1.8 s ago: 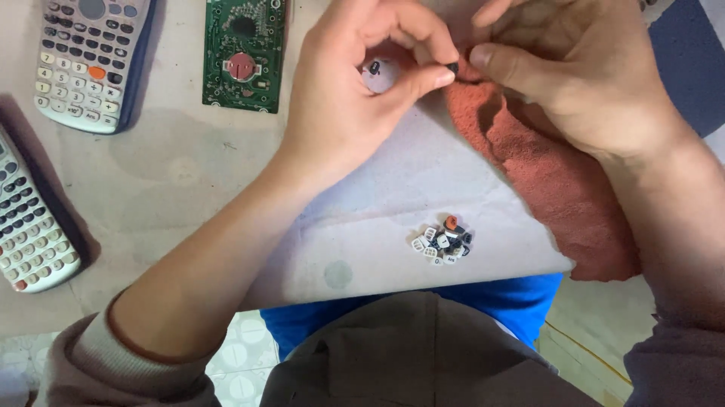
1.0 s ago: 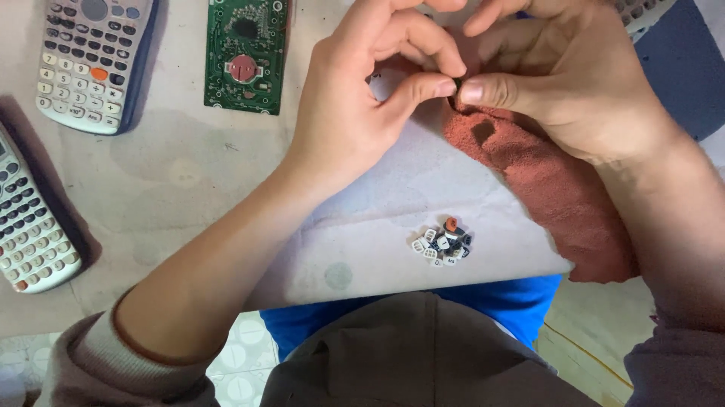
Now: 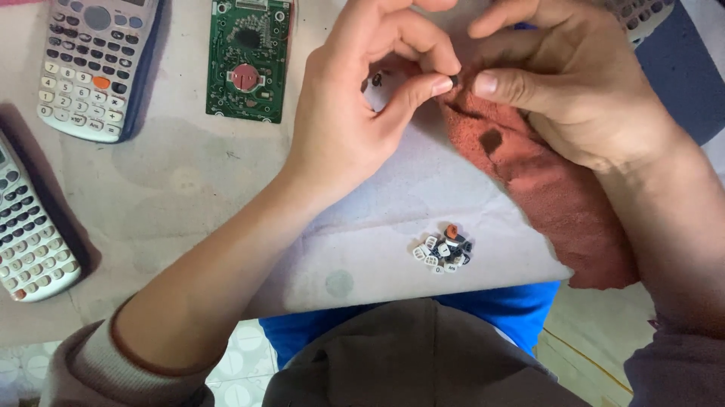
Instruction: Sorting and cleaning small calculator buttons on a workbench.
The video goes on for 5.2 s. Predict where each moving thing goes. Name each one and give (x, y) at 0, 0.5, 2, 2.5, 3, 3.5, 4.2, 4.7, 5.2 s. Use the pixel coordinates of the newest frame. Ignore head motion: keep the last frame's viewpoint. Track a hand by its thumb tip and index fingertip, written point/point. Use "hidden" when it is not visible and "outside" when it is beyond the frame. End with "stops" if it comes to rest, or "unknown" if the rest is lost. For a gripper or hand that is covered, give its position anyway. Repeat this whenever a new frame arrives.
black calculator button: (454, 80) (459, 99) (460, 81) (465, 93) (462, 92) (463, 82) (462, 86) (454, 221) (463, 228)
black calculator button: (377, 79) (377, 79) (377, 79) (377, 79) (377, 79) (377, 79) (377, 79) (377, 79) (405, 78)
left hand: (444, 71)/(442, 8) (448, 95)/(463, 24) (458, 80)/(417, 14) (455, 92)/outside (457, 88)/(425, 1) (450, 76)/(428, 16) (456, 87)/(428, 21) (451, 209)/(496, 220) (390, 61)/(368, 51)
right hand: (480, 86)/(476, 32) (467, 110)/(470, 64) (487, 73)/(494, 39) (470, 104)/(471, 35) (469, 100)/(470, 40) (471, 86)/(471, 31) (481, 68)/(482, 28) (482, 65)/(481, 39) (480, 70)/(478, 37)

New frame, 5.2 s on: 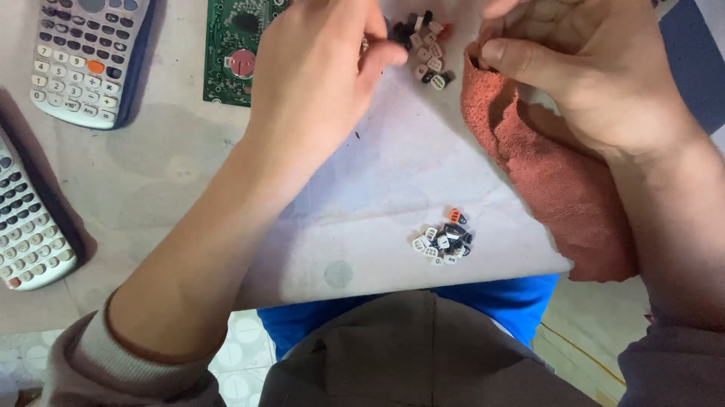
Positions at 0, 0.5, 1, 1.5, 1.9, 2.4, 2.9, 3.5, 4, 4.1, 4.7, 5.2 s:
red cloth: (552, 170) (551, 170) (554, 178) (564, 183) (563, 186) (561, 183) stops
black calculator button: (404, 64) (437, 61) (451, 72) (459, 90) (461, 95) (471, 91) (468, 79) (468, 74) (466, 72) (458, 65) (453, 67) (461, 71)
left hand: (391, 47)/(369, 36) (438, 61)/(414, 19) (456, 78)/(426, 21) (467, 103)/outside (469, 105)/outside (478, 94)/outside (473, 78)/outside (468, 68)/outside (464, 69)/outside (458, 63)/outside (452, 73)/outside (457, 75)/outside
right hand: (484, 56)/(482, 22) (477, 59)/(481, 23) (463, 86)/(463, 38) (463, 104)/(456, 56) (468, 104)/(473, 65) (480, 101)/(478, 47) (474, 88)/(483, 40) (477, 82)/(476, 24) (474, 82)/(476, 32) (475, 76)/(482, 24) (474, 78)/(478, 19) (466, 81)/(460, 30)

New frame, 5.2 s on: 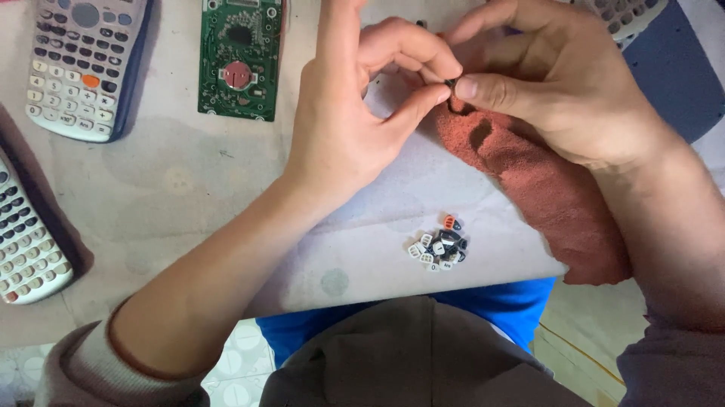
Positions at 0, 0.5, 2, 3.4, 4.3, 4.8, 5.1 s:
white calculator button: hidden hidden hidden (454, 94) (456, 100) (452, 94) (440, 77)
left hand: (448, 85)/outside (445, 101)/outside (368, 54)/(375, 5) (454, 86)/(443, 22) (451, 98)/(455, 19) (454, 97)/(452, 23) (439, 77)/(427, 66)
right hand: (457, 91)/(450, 42) (454, 100)/(461, 11) (478, 56)/(483, 48) (466, 103)/(458, 31) (468, 107)/(450, 49) (464, 96)/(455, 33) (475, 100)/(465, 95)

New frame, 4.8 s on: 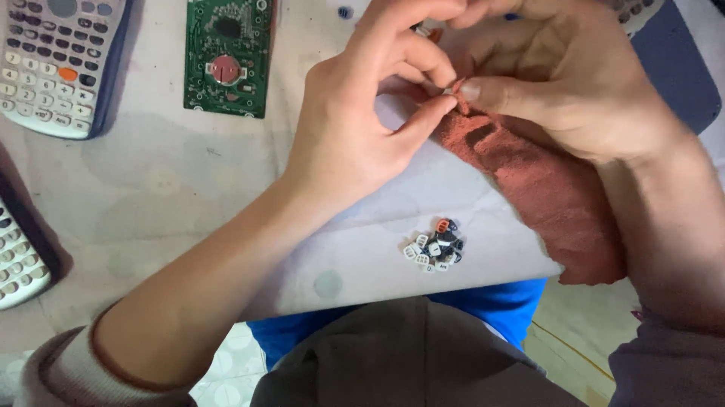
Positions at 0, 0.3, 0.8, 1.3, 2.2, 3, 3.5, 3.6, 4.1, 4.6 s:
white calculator button: (449, 92) (437, 74) (455, 205) hidden hidden hidden hidden hidden hidden hidden
left hand: (451, 96)/(450, 17) (435, 74)/(423, 62) (453, 195)/(490, 199) (462, 204)/(498, 197) (443, 83)/(438, 12) (444, 76)/outside (452, 76)/outside (442, 80)/outside (435, 97)/outside (453, 79)/outside
right hand: (461, 94)/(452, 29) (472, 98)/(461, 94) (484, 72)/(475, 56) (481, 70)/(471, 24) (450, 102)/(452, 43) (447, 89)/(464, 42) (455, 90)/(457, 43) (453, 90)/(456, 47) (453, 98)/(458, 40) (466, 89)/(463, 27)

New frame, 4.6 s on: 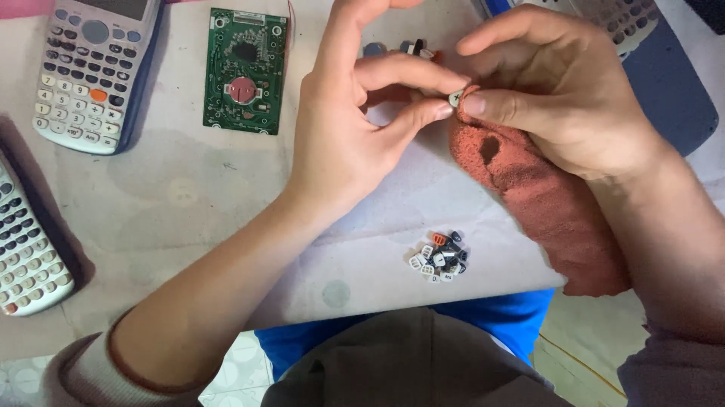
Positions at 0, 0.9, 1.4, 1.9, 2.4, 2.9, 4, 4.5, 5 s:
white calculator button: (455, 98) (451, 95) (460, 94) (457, 100) (451, 103) (459, 139) hidden hidden hidden
small blue calculator button: hidden hidden hidden hidden hidden hidden hidden (433, 87) (440, 103)
left hand: (456, 100)/(415, 10) (453, 95)/outside (458, 94)/outside (460, 99)/(409, 30) (451, 94)/(409, 2) (455, 140)/(460, 136) (333, 55)/(370, 7) (430, 83)/(424, 45) (439, 104)/(409, 3)
right hand: (467, 108)/(464, 51) (469, 101)/(462, 44) (462, 110)/(459, 53) (474, 93)/(466, 62) (462, 102)/(458, 51) (488, 89)/(523, 82) (459, 91)/(465, 58) (451, 108)/(458, 64) (447, 112)/(456, 74)

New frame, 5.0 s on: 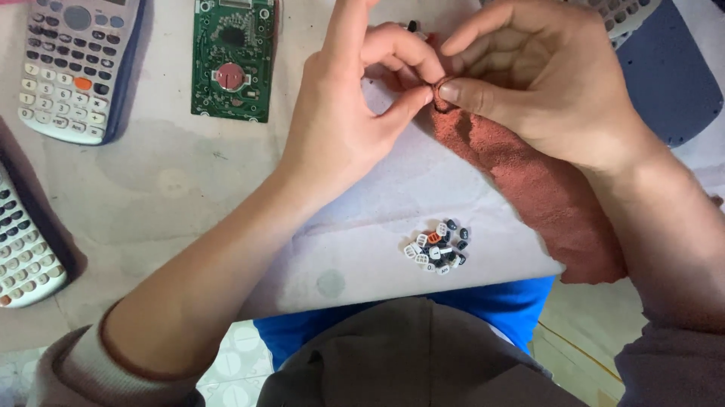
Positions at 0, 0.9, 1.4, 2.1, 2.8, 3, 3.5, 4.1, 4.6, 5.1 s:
small blue calculator button: (434, 87) (440, 86) (440, 90) (440, 79) (445, 94) (446, 91) (445, 95) (450, 96) (443, 101) (445, 104)
left hand: (432, 88)/outside (434, 84)/(413, 35) (433, 94)/outside (431, 81)/(409, 0) (440, 94)/(433, 8) (438, 93)/(426, 4) (436, 95)/(424, 3) (443, 93)/(442, 17) (433, 105)/(446, 24) (440, 106)/(449, 31)
right hand: (439, 95)/(449, 54) (452, 91)/(456, 42) (448, 100)/(451, 49) (457, 84)/(463, 32) (452, 97)/(448, 51) (455, 100)/(452, 49) (454, 101)/(454, 48) (454, 101)/(447, 53) (452, 103)/(453, 53) (453, 110)/(452, 65)

